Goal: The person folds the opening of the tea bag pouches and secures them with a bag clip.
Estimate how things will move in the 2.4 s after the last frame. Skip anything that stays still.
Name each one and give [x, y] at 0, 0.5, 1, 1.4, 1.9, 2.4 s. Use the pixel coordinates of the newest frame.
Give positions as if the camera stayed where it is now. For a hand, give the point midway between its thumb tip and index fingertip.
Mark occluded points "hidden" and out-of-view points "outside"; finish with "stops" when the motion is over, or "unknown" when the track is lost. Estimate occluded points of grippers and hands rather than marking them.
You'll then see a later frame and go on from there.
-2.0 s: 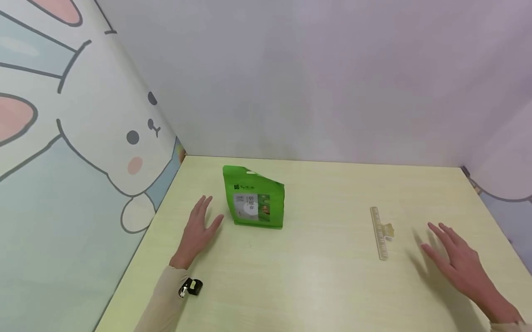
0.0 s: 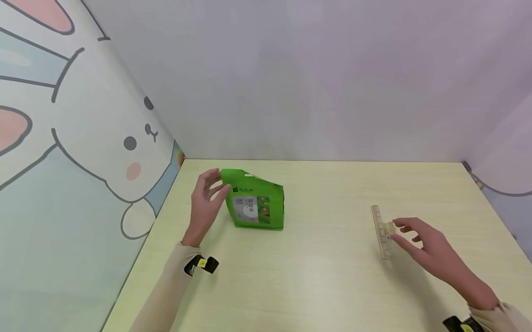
left hand: [221, 179] [224, 173] [229, 169] [232, 168] [243, 167] [253, 168]
right hand: [397, 233] [378, 221] [355, 206] [341, 201] [330, 196] [314, 192]

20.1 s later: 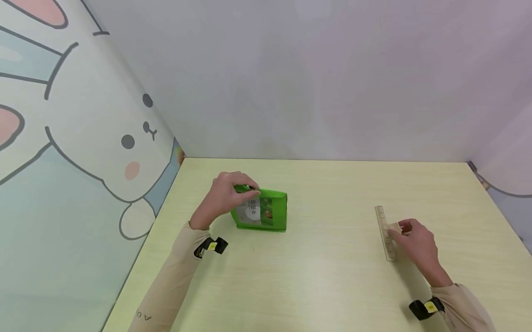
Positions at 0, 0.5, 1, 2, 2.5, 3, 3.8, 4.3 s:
long beige bag clip: [387, 232] [389, 233] [389, 236] [382, 233] [378, 229] [374, 227] [364, 220] [356, 214]
right hand: [400, 231] [401, 232] [398, 233] [390, 230] [388, 225] [384, 223] [375, 219] [367, 215]

